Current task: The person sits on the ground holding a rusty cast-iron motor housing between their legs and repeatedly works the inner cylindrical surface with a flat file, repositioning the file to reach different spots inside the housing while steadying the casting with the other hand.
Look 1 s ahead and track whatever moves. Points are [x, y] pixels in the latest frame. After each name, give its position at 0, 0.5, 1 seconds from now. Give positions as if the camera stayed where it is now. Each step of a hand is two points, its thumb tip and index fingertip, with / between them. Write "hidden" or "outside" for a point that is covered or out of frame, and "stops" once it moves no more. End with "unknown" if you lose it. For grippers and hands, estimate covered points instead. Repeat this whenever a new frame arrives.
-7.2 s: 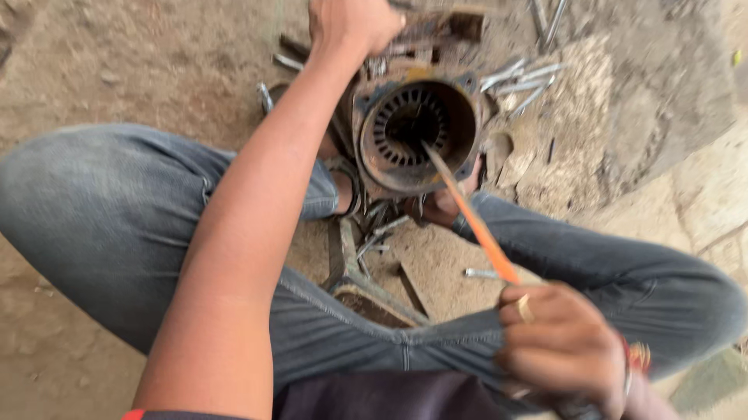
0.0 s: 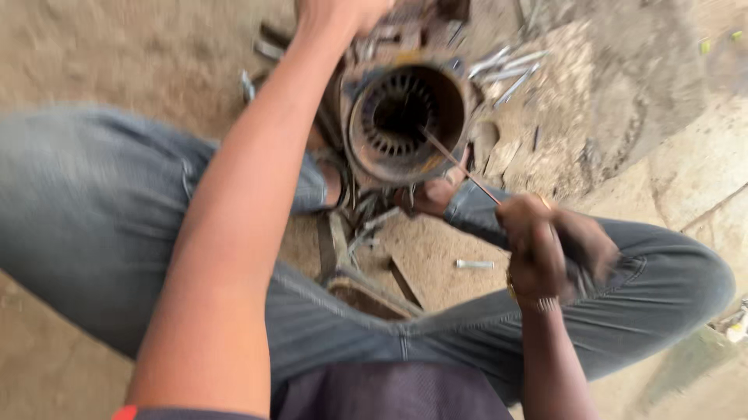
orange flat file blade with black grip: [491, 197] [502, 227] [575, 262]
right hand: [558, 248]/[539, 251] [571, 290]/[560, 286] [675, 395]/[655, 374]

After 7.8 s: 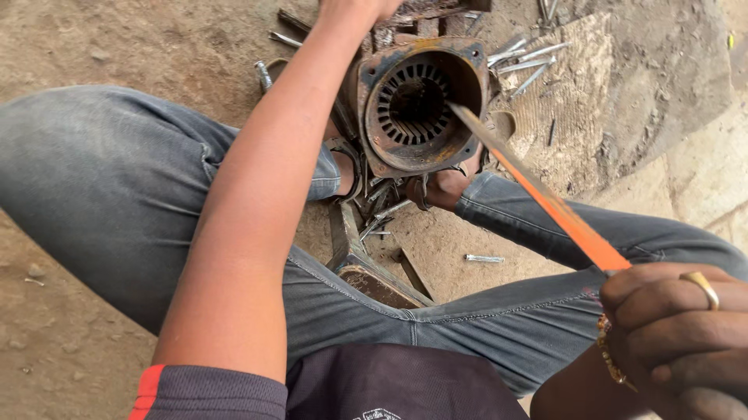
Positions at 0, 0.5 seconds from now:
orange flat file blade with black grip: [573, 228] [528, 241]
right hand: [651, 391]/[646, 364] [533, 385]/[555, 364]

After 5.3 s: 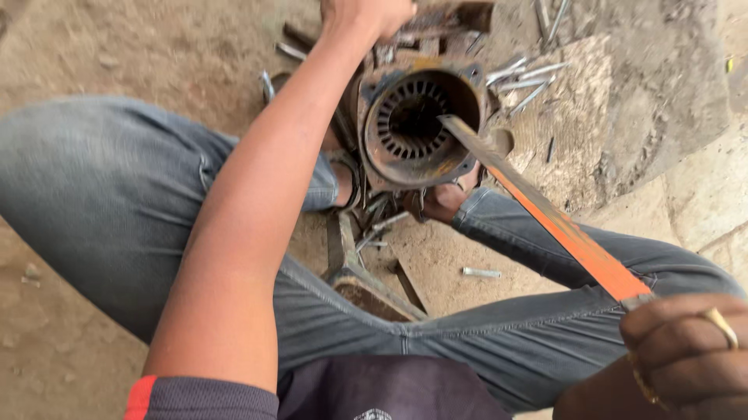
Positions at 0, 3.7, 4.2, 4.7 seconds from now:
orange flat file blade with black grip: [581, 246] [519, 186] [522, 165] [528, 167]
right hand: [644, 370]/[638, 353] [565, 203]/[561, 206] [538, 204]/[550, 217] [533, 205]/[555, 216]

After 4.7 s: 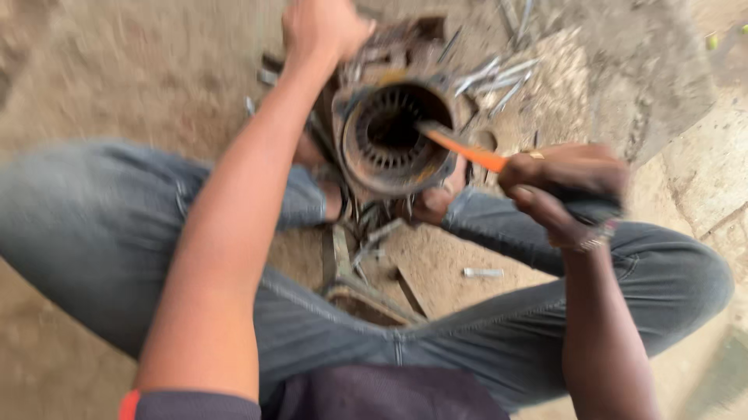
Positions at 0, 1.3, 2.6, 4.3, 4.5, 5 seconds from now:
orange flat file blade with black grip: [496, 165] [495, 151] [468, 150] [489, 171] [511, 192] [590, 217]
left hand: [370, 21]/[340, 13] [354, 27]/[326, 23] [357, 31]/[324, 18] [368, 22]/[343, 9] [359, 27]/[337, 27] [355, 26]/[337, 28]
right hand: [503, 201]/[528, 210] [496, 210]/[538, 211] [468, 162]/[474, 167] [485, 187]/[502, 198] [580, 236]/[581, 235] [729, 291]/[716, 308]

